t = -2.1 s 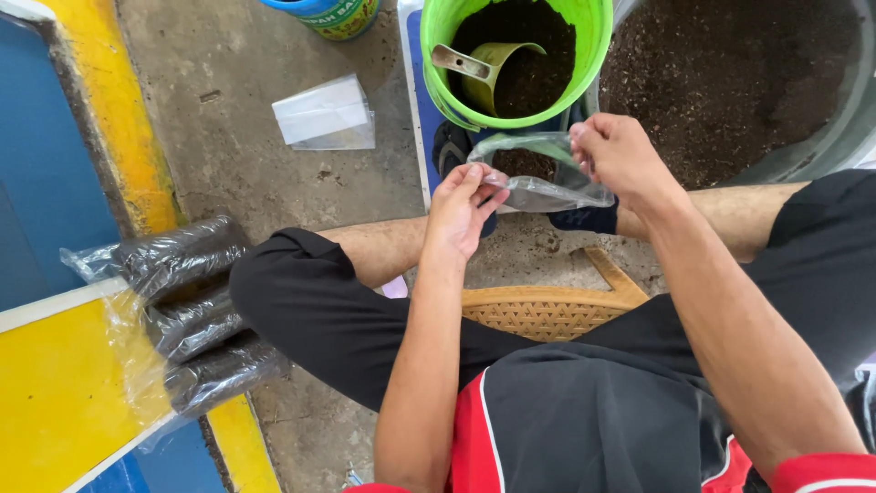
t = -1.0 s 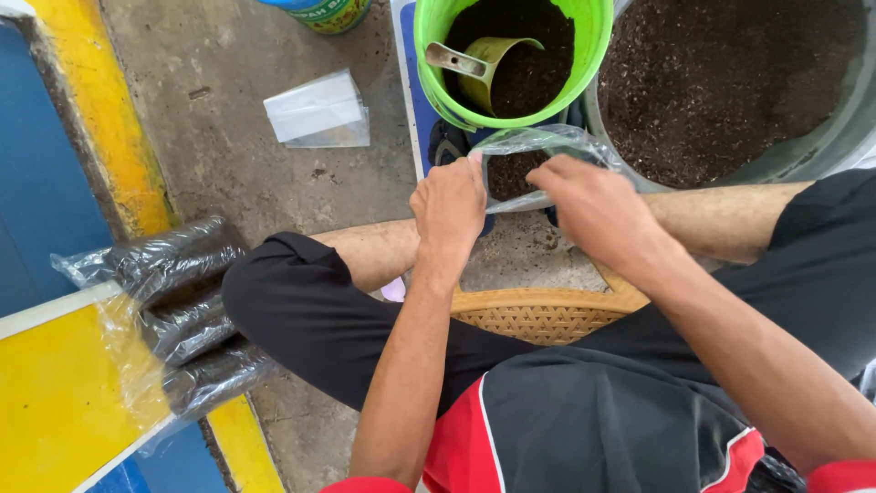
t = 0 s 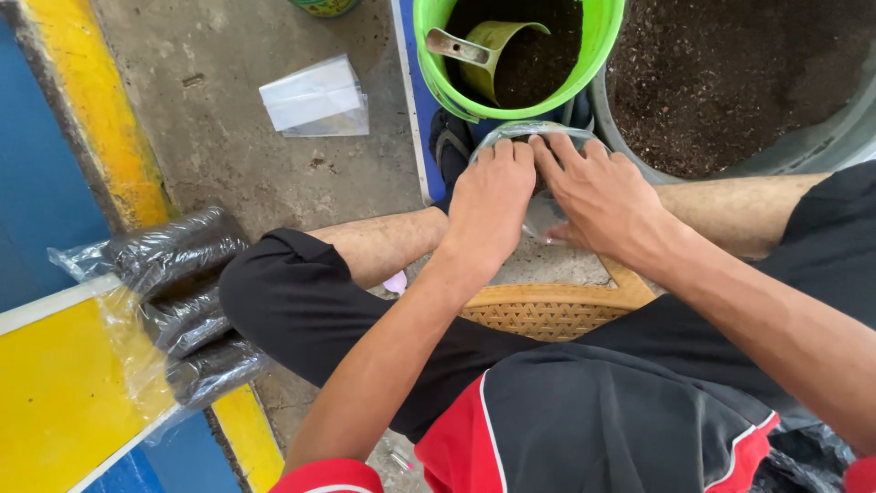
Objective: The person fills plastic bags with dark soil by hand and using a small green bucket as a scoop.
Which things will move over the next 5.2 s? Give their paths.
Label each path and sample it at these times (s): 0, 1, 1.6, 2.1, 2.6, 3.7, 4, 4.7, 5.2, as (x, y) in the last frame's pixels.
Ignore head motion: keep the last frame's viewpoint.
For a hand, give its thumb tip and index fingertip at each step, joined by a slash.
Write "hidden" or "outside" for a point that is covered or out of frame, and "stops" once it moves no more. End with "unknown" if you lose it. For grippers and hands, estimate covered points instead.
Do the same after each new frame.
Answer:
clear plastic bag with soil: (539, 162) (612, 170) (612, 170) (612, 170) (612, 170) (631, 185) (643, 185) (653, 178) (655, 177)
pale green scoop with handle: (500, 60) (529, 66) (519, 29) (503, 7) outside (523, 162) (529, 170) (530, 154) (530, 157)
left hand: (515, 182)/(518, 154) (519, 83)/(507, 87) (488, 91)/(480, 100) (483, 71)/(469, 72) (451, 80)/(449, 79) (490, 288)/(474, 253) (506, 291)/(485, 255) (528, 270)/(504, 237) (529, 271)/(508, 239)
right hand: (554, 239)/(542, 136) (604, 90)/(632, 90) (627, 98)/(614, 101) (741, 184)/(741, 170) (706, 174)/(720, 149) (612, 187)/(598, 151) (617, 193)/(611, 139) (611, 196)/(608, 131) (609, 195)/(606, 130)

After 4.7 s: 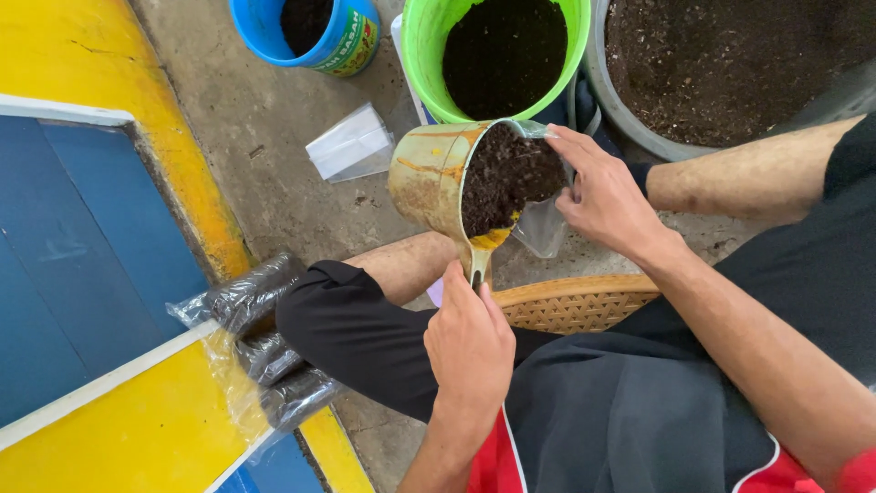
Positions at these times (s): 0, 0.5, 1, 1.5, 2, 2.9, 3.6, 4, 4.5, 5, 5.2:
clear plastic bag with soil: (545, 189) (546, 188) (541, 178) (545, 176) (552, 170) (554, 175) (558, 183) stops
pale green scoop with handle: (458, 183) (461, 185) (452, 198) (453, 187) (462, 184) (467, 181) (471, 178) (479, 176) (479, 178) (485, 176) (487, 178)
left hand: (487, 287)/(459, 260) (491, 286)/(465, 261) (473, 308)/(450, 283) (489, 293)/(464, 270) (499, 288)/(478, 268) (505, 282)/(490, 267) (505, 278)/(487, 261) (512, 276)/(494, 261) stops

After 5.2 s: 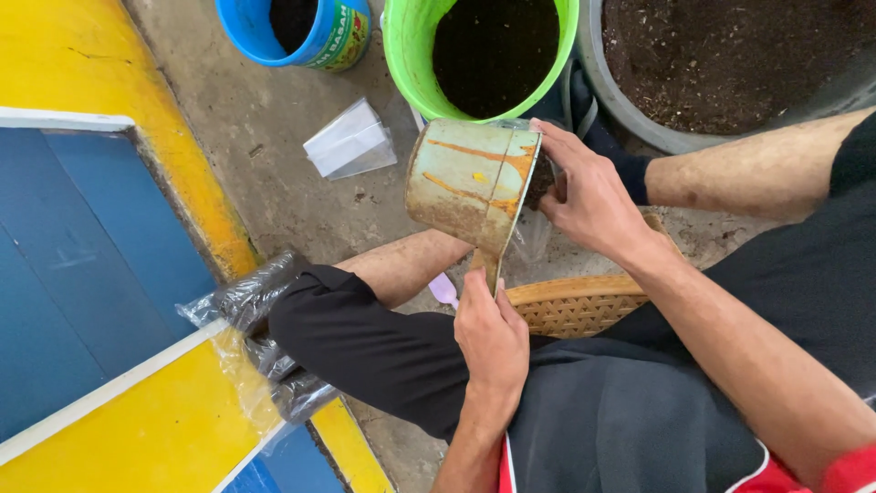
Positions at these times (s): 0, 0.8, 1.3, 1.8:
clear plastic bag with soil: (537, 200) (536, 201) (532, 182) (506, 183)
pale green scoop with handle: (471, 182) (468, 185) (453, 194) (368, 180)
left hand: (500, 284)/(485, 269) (499, 285)/(485, 269) (489, 285)/(474, 276) (424, 265)/(415, 258)

